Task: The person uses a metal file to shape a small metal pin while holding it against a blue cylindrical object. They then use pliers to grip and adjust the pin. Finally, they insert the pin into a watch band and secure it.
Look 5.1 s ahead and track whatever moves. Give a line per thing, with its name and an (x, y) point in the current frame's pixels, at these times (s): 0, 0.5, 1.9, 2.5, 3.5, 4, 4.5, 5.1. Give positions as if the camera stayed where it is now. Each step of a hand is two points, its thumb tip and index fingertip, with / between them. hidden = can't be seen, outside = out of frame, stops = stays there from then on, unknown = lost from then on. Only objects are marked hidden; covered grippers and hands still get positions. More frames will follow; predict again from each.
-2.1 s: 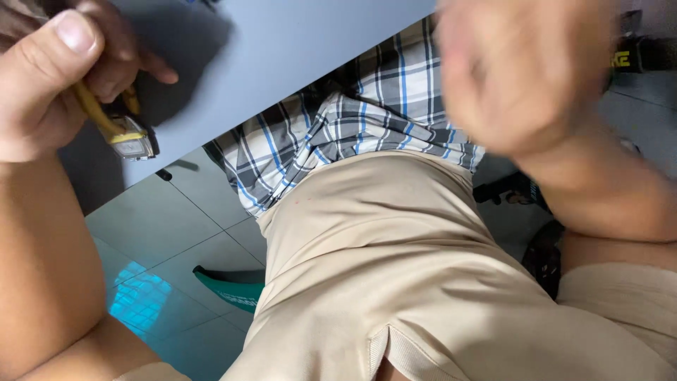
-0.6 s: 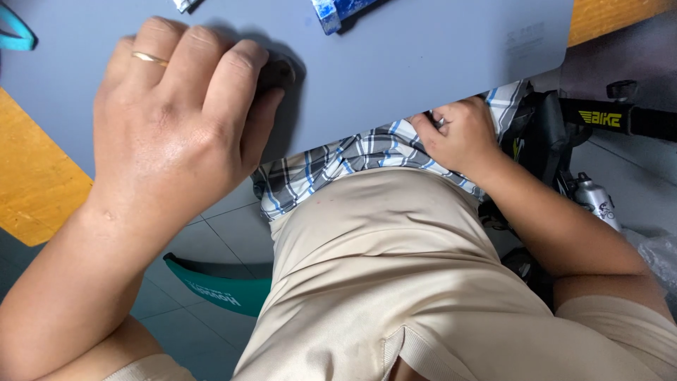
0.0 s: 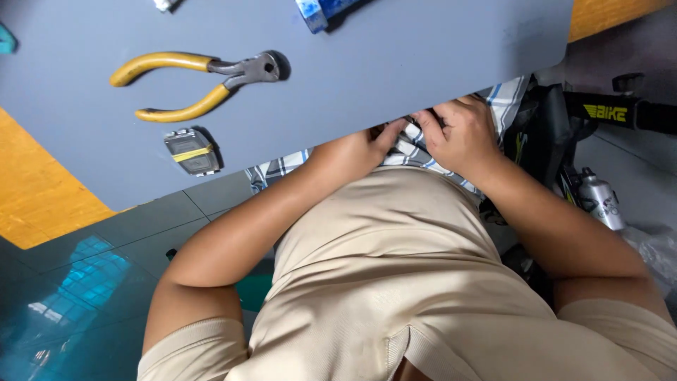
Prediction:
thin metal pin: hidden hidden (308, 48) (306, 44) (309, 88) (308, 81) (310, 86) (304, 73)
left hand: (401, 119)/(397, 99) (399, 146)/(401, 153) (281, 56)/(266, 20) (275, 46)/(279, 45) (303, 101)/(292, 105) (294, 91)/(280, 102) (292, 100)/(291, 108) (297, 88)/(289, 94)
right hand: (419, 110)/(438, 126) (427, 123)/(435, 120) (329, 43)/(326, 22) (326, 54)/(328, 25) (325, 84)/(319, 77) (324, 84)/(324, 67) (320, 91)/(330, 74) (312, 79)/(326, 67)

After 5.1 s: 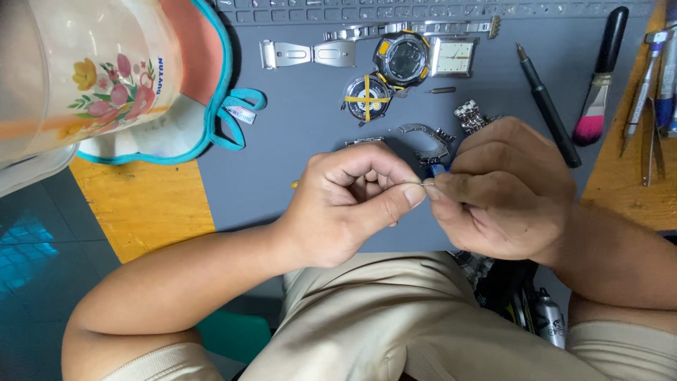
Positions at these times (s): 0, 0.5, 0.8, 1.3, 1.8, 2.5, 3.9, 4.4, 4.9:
thin metal pin: (424, 184) (420, 190) (416, 190) (413, 179) (421, 182) (420, 185) (429, 205) (425, 177) (420, 180)
left hand: (419, 193)/(411, 195) (412, 189)/(410, 195) (408, 187)/(405, 194) (404, 177)/(396, 188) (407, 187)/(407, 186) (413, 192)/(399, 199) (419, 211)/(405, 216) (413, 185)/(400, 188) (418, 190)/(414, 164)
right hand: (427, 189)/(440, 184) (434, 190)/(433, 187) (436, 174)/(433, 190) (422, 178)/(426, 176) (433, 180)/(434, 182) (434, 186)/(438, 179) (436, 217)/(445, 203) (436, 185)/(443, 159) (441, 177)/(443, 169)

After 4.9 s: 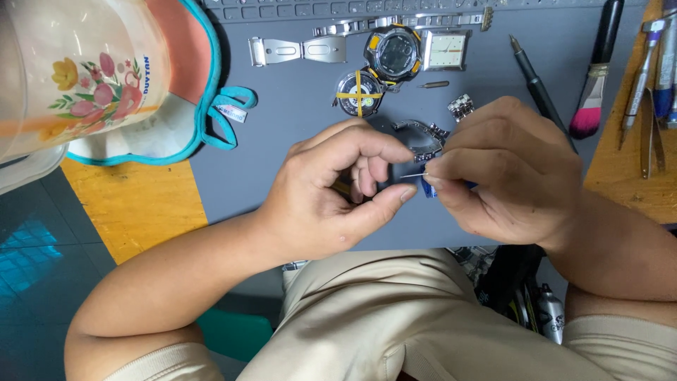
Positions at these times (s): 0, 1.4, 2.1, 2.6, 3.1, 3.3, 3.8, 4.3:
rectangular black-dial watch case: hidden (276, 270) (348, 231) (439, 70) (430, 93) (433, 98) (439, 94) (445, 97)
yellow rubber band: hidden (275, 272) (342, 235) (436, 73) (428, 97) (431, 101) (434, 99) (441, 102)
left hand: (410, 187)/(406, 160) (295, 273)/(248, 257) (375, 260)/(382, 207) (426, 109)/(453, 5) (430, 123)/(463, 32) (431, 127)/(467, 35) (440, 131)/(458, 32) (438, 124)/(465, 34)
right hand: (434, 173)/(437, 164) (493, 49)/(528, 26) (436, 238)/(431, 198) (448, 78)/(463, 51) (450, 99)/(460, 71) (451, 105)/(463, 86) (461, 86)/(459, 106) (448, 100)/(472, 136)

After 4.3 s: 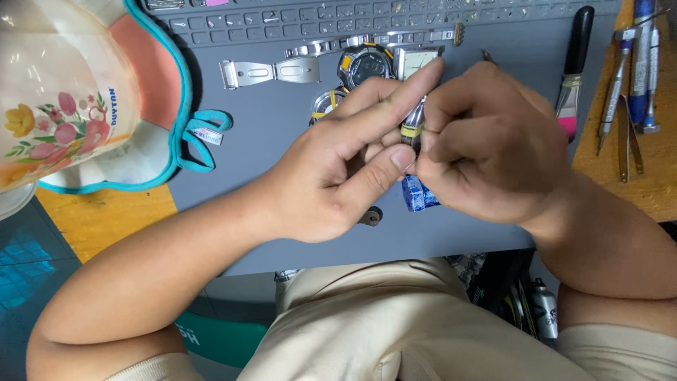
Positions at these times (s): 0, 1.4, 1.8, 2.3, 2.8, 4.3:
rectangular black-dial watch case: (414, 127) (416, 130) (416, 134) (424, 150) (421, 130) (429, 132)
yellow rubber band: (410, 131) (412, 138) (414, 142) (436, 152) (439, 116) (442, 131)
left hand: (405, 156)/(427, 72) (413, 162)/(435, 80) (416, 163)/(436, 81) (422, 166)/(426, 133) (401, 121)/(407, 105) (411, 141)/(422, 116)
right hand: (419, 127)/(442, 161) (422, 146)/(444, 155) (407, 147)/(439, 173) (450, 165)/(504, 184) (475, 134)/(537, 156) (429, 135)/(443, 111)

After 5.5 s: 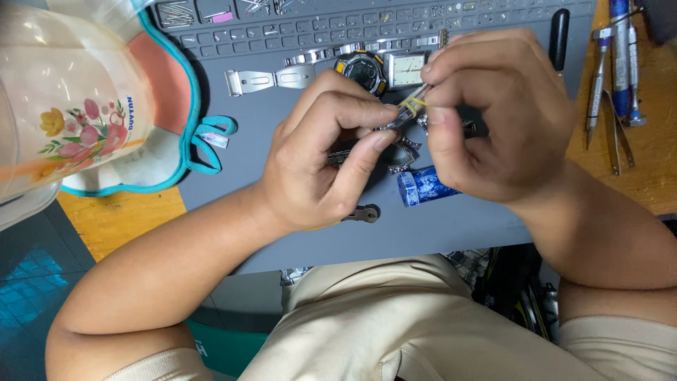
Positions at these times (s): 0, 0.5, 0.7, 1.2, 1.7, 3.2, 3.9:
yellow-handled pliers: (358, 214) (358, 214) (358, 214) (358, 214) (321, 239) (229, 196) (229, 196)
rectangular black-dial watch case: (408, 108) (380, 79) (385, 77) (396, 116) (386, 134) (402, 123) (402, 123)
round silver watch case: (324, 108) (324, 108) (324, 108) (324, 108) (324, 108) (387, 143) (385, 154)
yellow rubber band: (413, 105) (456, 20) hidden hidden hidden hidden hidden
yellow rubber band: hidden hidden hidden hidden (309, 133) (378, 144) (380, 155)
left hand: (382, 132)/(388, 112) (349, 86)/(359, 39) (344, 84)/(371, 50) (359, 141)/(376, 115) (318, 267)/(301, 219) (368, 178)/(370, 124) (370, 184)/(372, 137)
right hand: (445, 100)/(437, 92) (492, 26)/(484, 26) unknown

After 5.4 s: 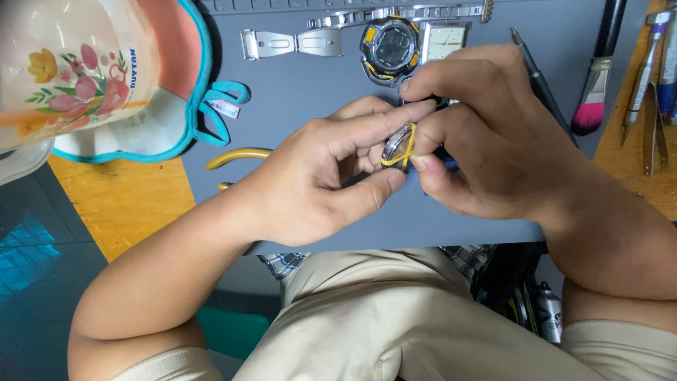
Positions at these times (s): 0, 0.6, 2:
round silver watch case: (399, 146) (411, 152) (387, 77)
yellow rubber band: (409, 144) (424, 137) hidden
left hand: (400, 176)/(431, 104) (393, 167)/(418, 109) (356, 99)/(389, 44)
right hand: (424, 153)/(429, 143) (451, 126)/(460, 114) outside

